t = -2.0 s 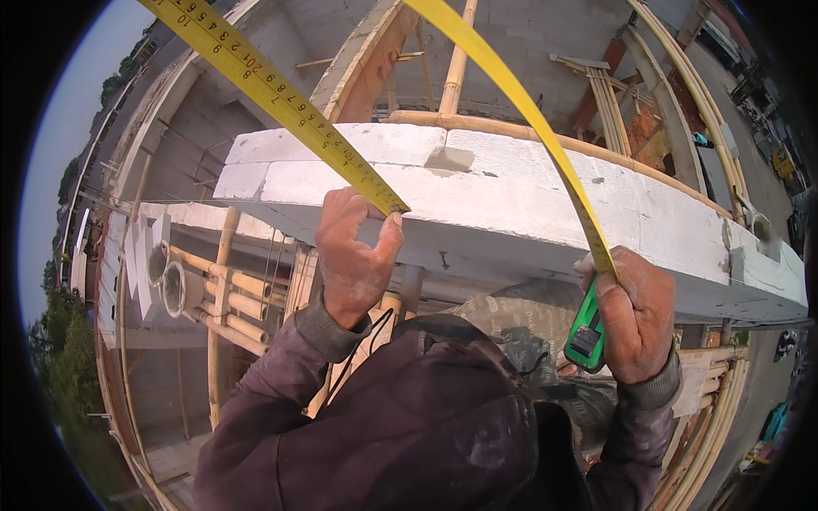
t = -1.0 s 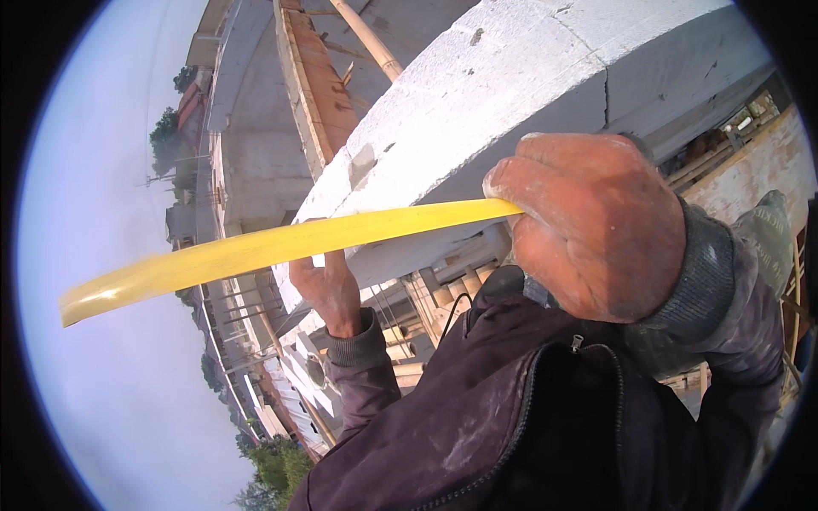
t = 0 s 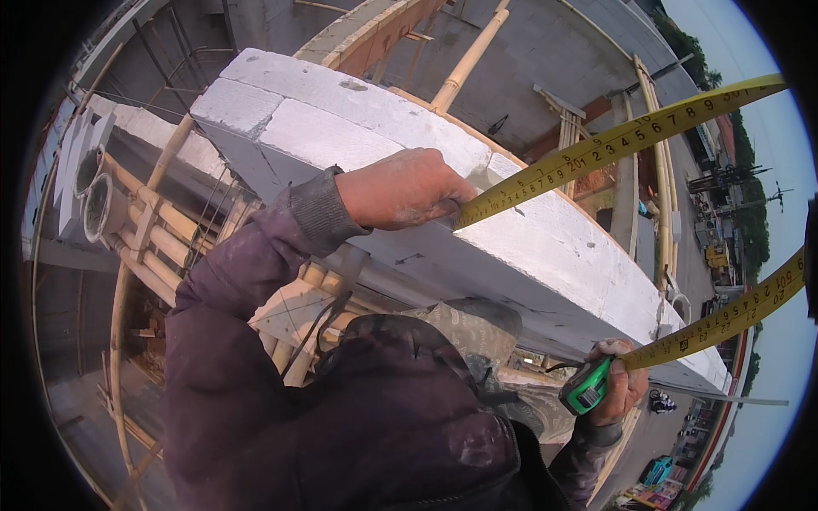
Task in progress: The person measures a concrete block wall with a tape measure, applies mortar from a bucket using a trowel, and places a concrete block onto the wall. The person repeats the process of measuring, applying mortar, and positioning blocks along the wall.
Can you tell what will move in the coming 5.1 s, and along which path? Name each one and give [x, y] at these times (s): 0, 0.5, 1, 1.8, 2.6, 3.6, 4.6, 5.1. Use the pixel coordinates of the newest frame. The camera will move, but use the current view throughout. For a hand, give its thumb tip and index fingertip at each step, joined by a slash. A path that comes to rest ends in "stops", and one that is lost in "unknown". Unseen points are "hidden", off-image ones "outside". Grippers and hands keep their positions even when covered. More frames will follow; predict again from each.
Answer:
green tape measure with yellow blade: [587, 386] [591, 374] [589, 369] [543, 420] [544, 414] [531, 413] stops
left hand: [449, 209]/[466, 209] [454, 210]/[466, 213] [454, 215]/[461, 214] outside [625, 279]/[637, 267] [641, 323]/[649, 310] [644, 310]/[654, 283] [645, 311]/[654, 291]
right hand: [618, 365]/[608, 350] [652, 361]/[635, 341] [649, 358]/[634, 338] [528, 397]/[536, 375] [573, 403]/[574, 385] [557, 404]/[558, 390] [558, 408]/[554, 397] [559, 408]/[555, 397]

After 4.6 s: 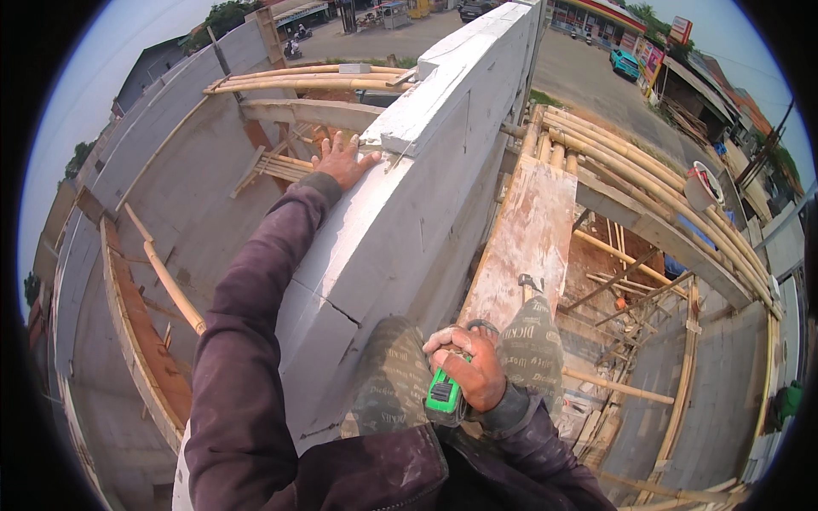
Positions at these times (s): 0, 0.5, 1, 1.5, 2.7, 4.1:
green tape measure with yellow blade: [445, 392] [443, 393] [444, 394] [434, 386] [377, 260] [300, 259]
hatchet hammer with wooden handle: [527, 286] [527, 286] [527, 286] [527, 286] [527, 286] [498, 154]
left hand: [379, 158]/[355, 138] [377, 159]/[362, 140] [388, 169]/[377, 157] [389, 177]/[381, 163] [354, 211]/[404, 215] [311, 262]/[297, 251]
right hand: [442, 355]/[432, 351] [440, 357]/[429, 354] [440, 361]/[430, 360] [431, 353]/[421, 353] [471, 225]/[478, 208] [506, 114]/[510, 117]

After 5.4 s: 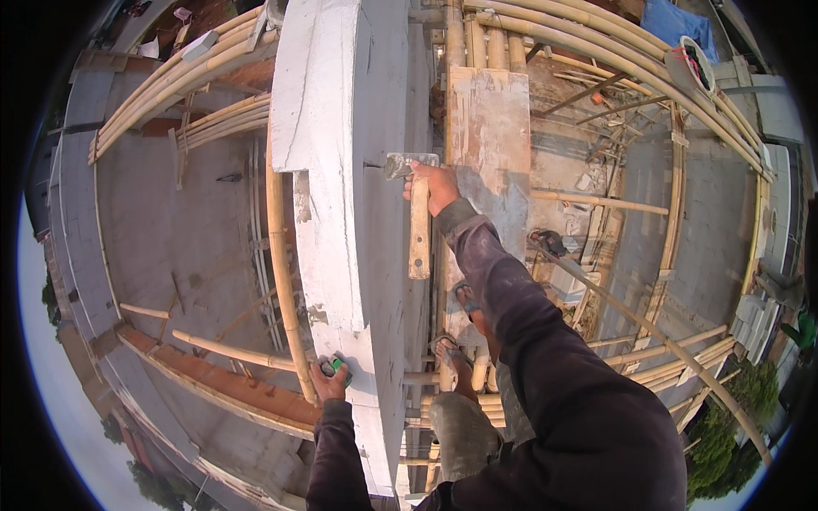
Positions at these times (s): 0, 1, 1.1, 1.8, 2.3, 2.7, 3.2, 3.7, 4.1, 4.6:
green tape measure with yellow blade: [336, 369] [334, 356] [331, 350] [339, 41] [355, 17] [351, 14] [353, 11] [354, 6] [359, 9] [372, 13]
hatchet hammer with wooden handle: [419, 211] [625, 125] [628, 107] outside outside outside outside outside outside outside
left hand: [345, 367]/[328, 359] [330, 348]/[321, 344] [327, 340]/[318, 336] [360, 39]/[327, 34] [367, 13]/[323, 17] [372, 10]/[328, 18] [375, 5]/[339, 16] outside/[343, 13] [380, 1]/[337, 17] [392, 8]/[354, 19]
right hand: [413, 162]/[412, 165] [638, 41]/[599, 52] [640, 27]/[601, 34] unknown

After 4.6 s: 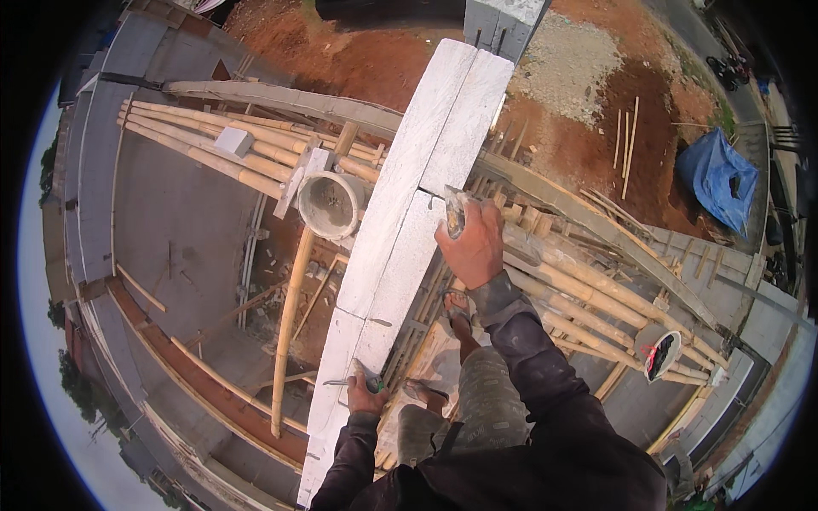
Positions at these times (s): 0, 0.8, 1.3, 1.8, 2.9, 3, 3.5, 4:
green tape measure with yellow blade: [373, 382] [382, 373] [377, 370] [342, 365] hidden hidden hidden hidden
hatchet hammer with wooden handle: [455, 217] [444, 273] [421, 328] [359, 317] hidden hidden hidden hidden
left hand: [385, 392]/[362, 373] [399, 381]/[366, 350] [392, 379]/[364, 362] [367, 371]/[354, 358] [442, 466]/[451, 452] [450, 458]/[458, 449] [458, 451]/[463, 446] [458, 463]/[459, 462]
right hand: [448, 226]/[465, 205] [450, 210]/[457, 210] [407, 257]/[414, 256] [400, 303]/[364, 302] [364, 325]/[334, 308] [358, 324]/[334, 308] [311, 357]/[308, 351] [340, 396]/[334, 383]

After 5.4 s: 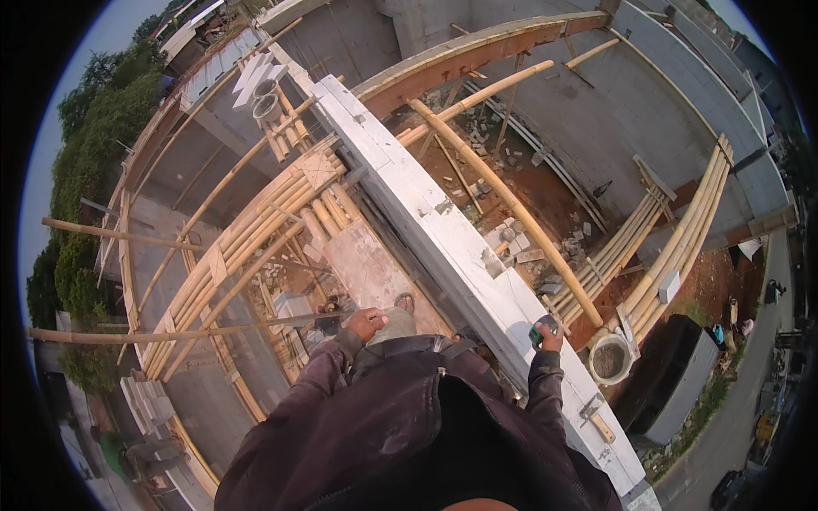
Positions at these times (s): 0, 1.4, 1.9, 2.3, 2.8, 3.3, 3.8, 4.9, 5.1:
green tape measure with yellow blade: [542, 332] [315, 151] [352, 164] [274, 197] [249, 243] [273, 230] [333, 225] stops
left hand: [385, 321]/[386, 319] [247, 138]/[241, 140] [237, 28]/[241, 28] outside outside [412, 47]/[415, 46] [420, 187]/[425, 187] [438, 233]/[449, 235] [437, 233]/[448, 236]
right hand: [538, 324]/[553, 315] [320, 162]/[317, 165] [382, 223]/[382, 218] [307, 261]/[312, 261] [291, 287]/[294, 288] [299, 251]/[302, 250] [343, 219]/[348, 216] [332, 216]/[334, 216] [331, 216]/[332, 216]

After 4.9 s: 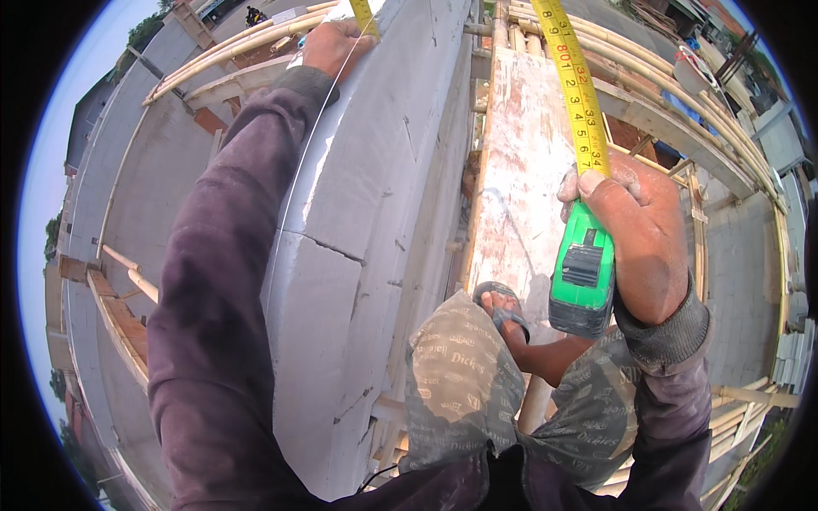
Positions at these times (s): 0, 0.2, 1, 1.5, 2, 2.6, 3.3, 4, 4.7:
green tape measure with yellow blade: [583, 271] [589, 277] [620, 324] [562, 321] [518, 418] outside outside [466, 492] [474, 474]
left hand: [373, 41]/[365, 40] [375, 41]/[367, 38] [386, 46]/[377, 37] [382, 43]/[377, 36] [167, 211]/[165, 190] outside [246, 491]/[240, 475] [260, 484]/[251, 467] [205, 467]/[197, 448]
right hand: [593, 181]/[578, 208] [599, 187]/[584, 215] [655, 265]/[628, 280] [576, 279]/[553, 291] [515, 376]/[489, 356] outside/[373, 509] outside outside/[390, 479] [430, 481]/[393, 451]

